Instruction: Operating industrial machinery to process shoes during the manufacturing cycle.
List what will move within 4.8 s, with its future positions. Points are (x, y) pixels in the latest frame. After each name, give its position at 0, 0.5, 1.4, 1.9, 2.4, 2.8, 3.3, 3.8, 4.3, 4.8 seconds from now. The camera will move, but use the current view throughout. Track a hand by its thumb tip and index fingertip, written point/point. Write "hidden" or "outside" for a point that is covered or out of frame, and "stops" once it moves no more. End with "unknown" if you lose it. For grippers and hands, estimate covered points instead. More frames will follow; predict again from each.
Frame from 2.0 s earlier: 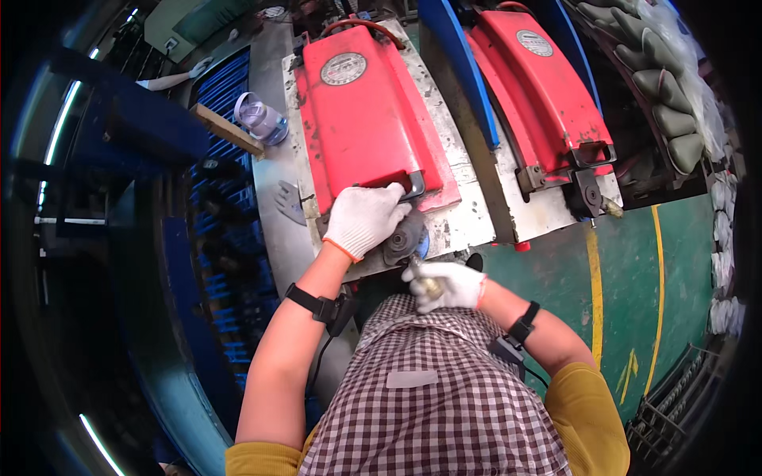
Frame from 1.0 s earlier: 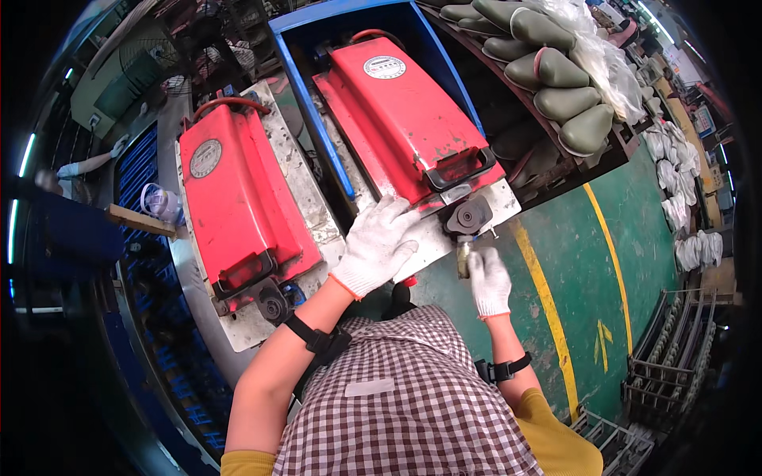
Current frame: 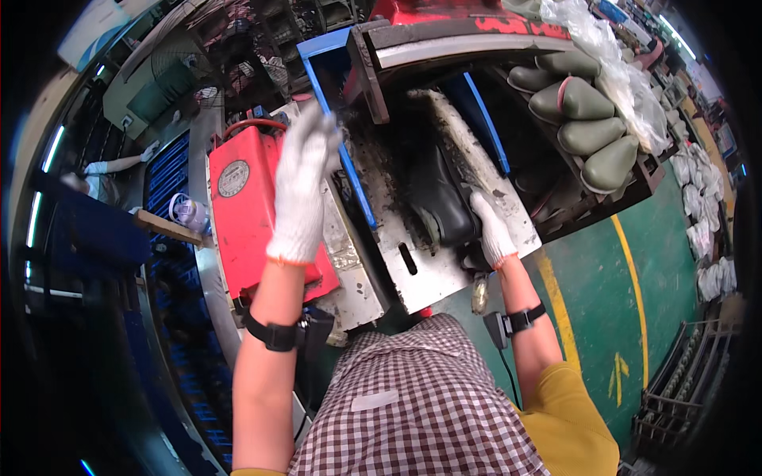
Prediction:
black leather shoe: (441, 196) (337, 266) (291, 306) (260, 321) (242, 357) (209, 335) hidden hidden hidden hidden
black leather shoe: hidden hidden hidden hidden hidden hidden (253, 425) (256, 424) (267, 398) (307, 279)
left hand: (320, 133)/(317, 110) (272, 256)/(314, 233) (291, 326)/(282, 292) (257, 351)/(279, 321) (236, 348)/(239, 347) (220, 339)/(212, 349) (247, 431)/(251, 421) (240, 427)/(245, 424) (260, 412)/(271, 390) (298, 343)/(305, 306)
right hand: (471, 194)/(464, 187) (389, 277)/(351, 278) (326, 303)/(290, 330) (290, 327)/(289, 299) (368, 307)/(350, 295) (379, 306)/(363, 290) (379, 303)/(364, 286) (385, 302)/(373, 284) (368, 306)/(358, 289) (351, 344)/(339, 274)

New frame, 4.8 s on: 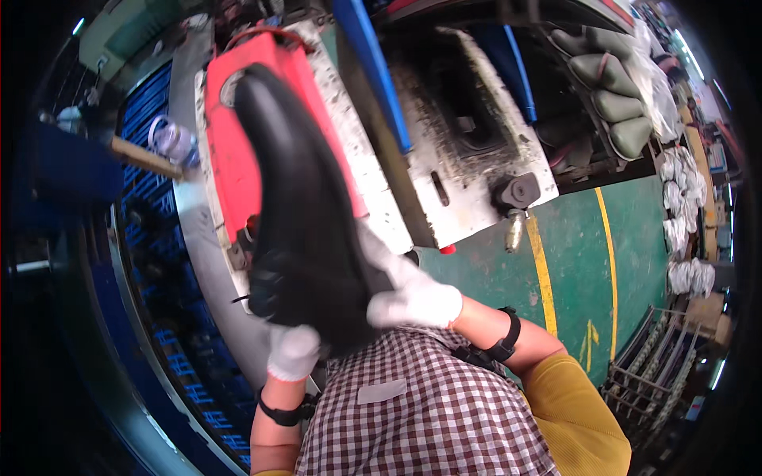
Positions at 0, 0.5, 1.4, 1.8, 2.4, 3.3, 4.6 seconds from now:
red press lid with white label: (512, 10) (512, 10) outside (547, 14) (460, 76) stops
brass-handled locking lever: (516, 228) (516, 228) (516, 228) (516, 228) (504, 248) (542, 214) (542, 214)
black leather shoe: (300, 226) (450, 79) (447, 73) (464, 112) hidden hidden hidden
left hand: (289, 318)/(293, 262) (422, 96)/(400, 81) unknown
right hand: (365, 318)/(345, 218) (457, 128)/(467, 95) (440, 111)/(450, 83) (504, 134)/(520, 119) (515, 245)/(488, 244) (443, 217)/(436, 210) (310, 299)/(313, 273)

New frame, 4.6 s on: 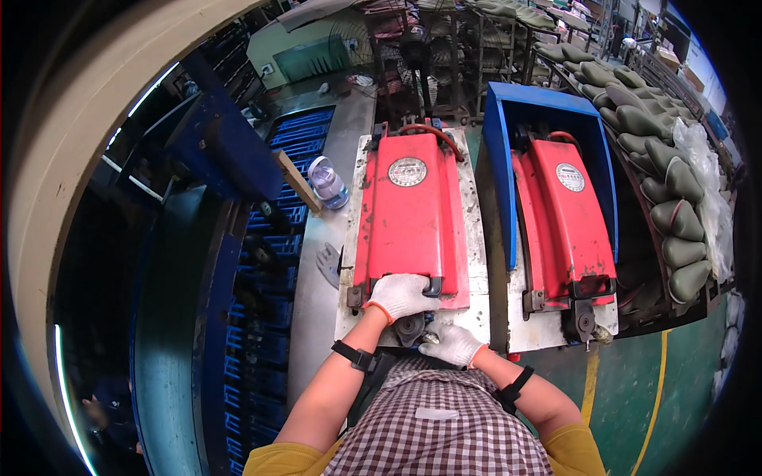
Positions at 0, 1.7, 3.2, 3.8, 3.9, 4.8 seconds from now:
brass-handled locking lever: (429, 337) (428, 336) (428, 336) (428, 337) (425, 337) (396, 348)
right hand: (421, 347)/(428, 331) (420, 348)/(427, 332) (420, 348)/(427, 333) (419, 346)/(427, 336) (418, 345)/(426, 339) (375, 354)/(380, 375)

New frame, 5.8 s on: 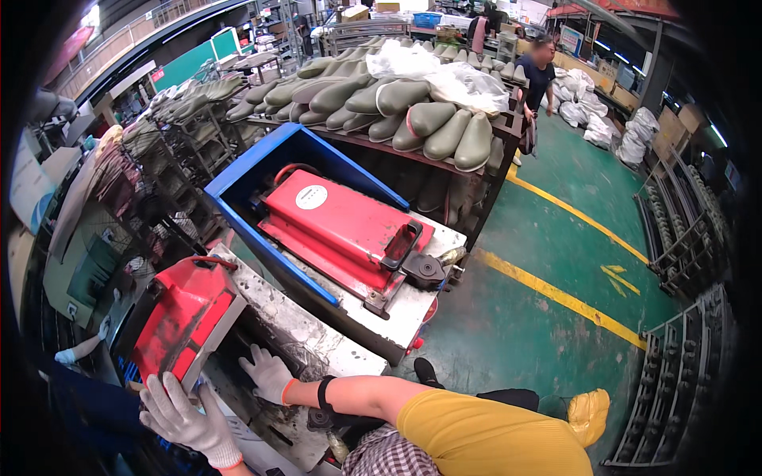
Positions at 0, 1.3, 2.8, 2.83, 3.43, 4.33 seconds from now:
red press lid with grey label: (181, 324) (160, 333) stops
black leather shoe: (233, 363) (273, 453) outside outside outside outside
left hand: (193, 387)/(162, 375) (258, 467)/(262, 440) outside outside outside outside
right hand: (256, 391)/(243, 356) (303, 453)/(282, 434) outside outside (326, 469)/outside (323, 472)/outside

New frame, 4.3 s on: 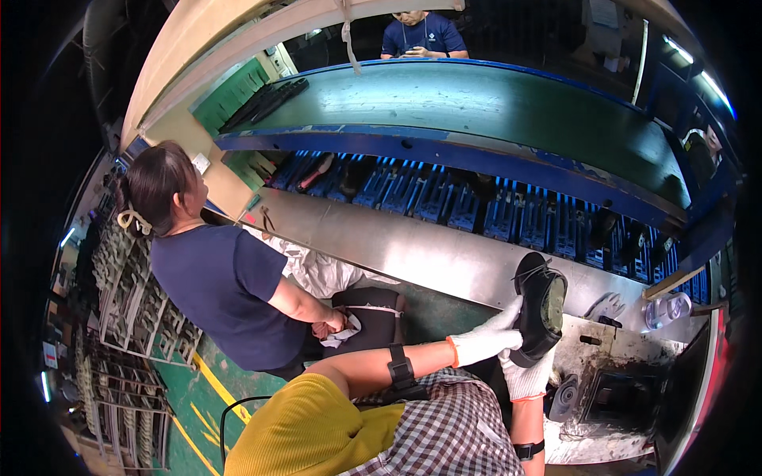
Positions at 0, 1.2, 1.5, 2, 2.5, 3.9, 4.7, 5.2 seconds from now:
black leather shoe: (538, 309) (519, 290) (518, 289) (511, 297) (539, 259) (581, 219) (581, 219) hidden
black leather shoe: hidden hidden hidden hidden hidden (481, 186) (534, 247) (634, 388)
left hand: (517, 345)/(527, 294) (517, 299)/(523, 298) (518, 299)/(521, 296) (508, 303)/(506, 302) (526, 256)/(520, 251) (485, 166)/(485, 179) (512, 243)/(527, 252) (625, 340)/(645, 311)
right hand: (555, 331)/(531, 314) (538, 319)/(537, 303) (538, 319)/(537, 303) (545, 336)/(555, 319) (557, 375)/(573, 369) (554, 388)/(568, 379) (561, 368)/(575, 364) (622, 384)/(636, 398)

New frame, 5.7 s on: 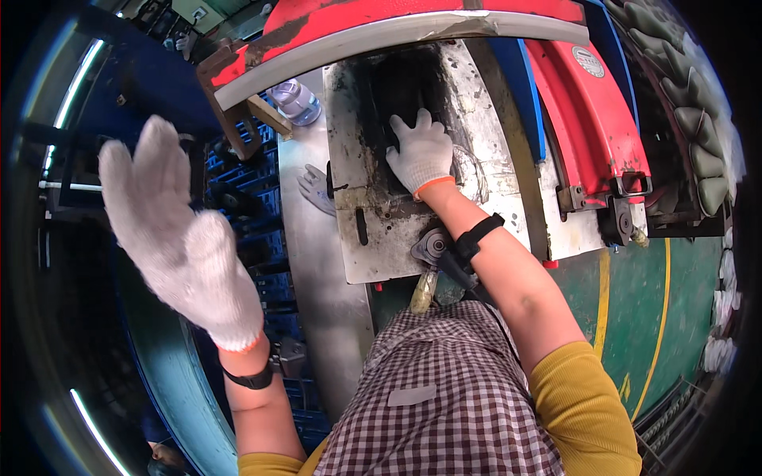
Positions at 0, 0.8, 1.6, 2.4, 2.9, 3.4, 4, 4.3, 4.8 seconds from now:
red press lid with grey label: (381, 30) (412, 38) (412, 117) (417, 108) (410, 105) stops
red press lid with white label: (589, 119) (589, 119) (589, 119) (589, 119) (594, 110) (601, 101) (648, 62) (645, 52) (645, 52)
brass-handled locking lever: (424, 289) (424, 289) (412, 290) (471, 263) (471, 263) (471, 263) (471, 263) hidden hidden
brass-handled locking lever: (638, 234) (638, 234) (638, 234) (637, 234) (620, 242) (628, 259) stops
black leather shoe: hidden hidden hidden hidden hidden hidden (576, 134) (587, 148) (544, 167)
black leather shoe: (405, 107) (399, 137) hidden hidden hidden hidden hidden hidden hidden
left hand: (209, 210)/(114, 144) outside (438, 217)/(426, 206) (427, 184)/(426, 178) (603, 214)/(615, 189) (623, 207)/(645, 188) (657, 104)/(670, 63) (637, 120)/(617, 39) (506, 178)/(512, 163)
right hand: (397, 149)/(399, 120) (395, 160)/(406, 118) (412, 278)/(392, 283) (625, 221)/(629, 215) (622, 226)/(614, 237) (615, 237)/(612, 230) (572, 143)/(585, 122) (604, 150)/(602, 136) (603, 207)/(557, 174)

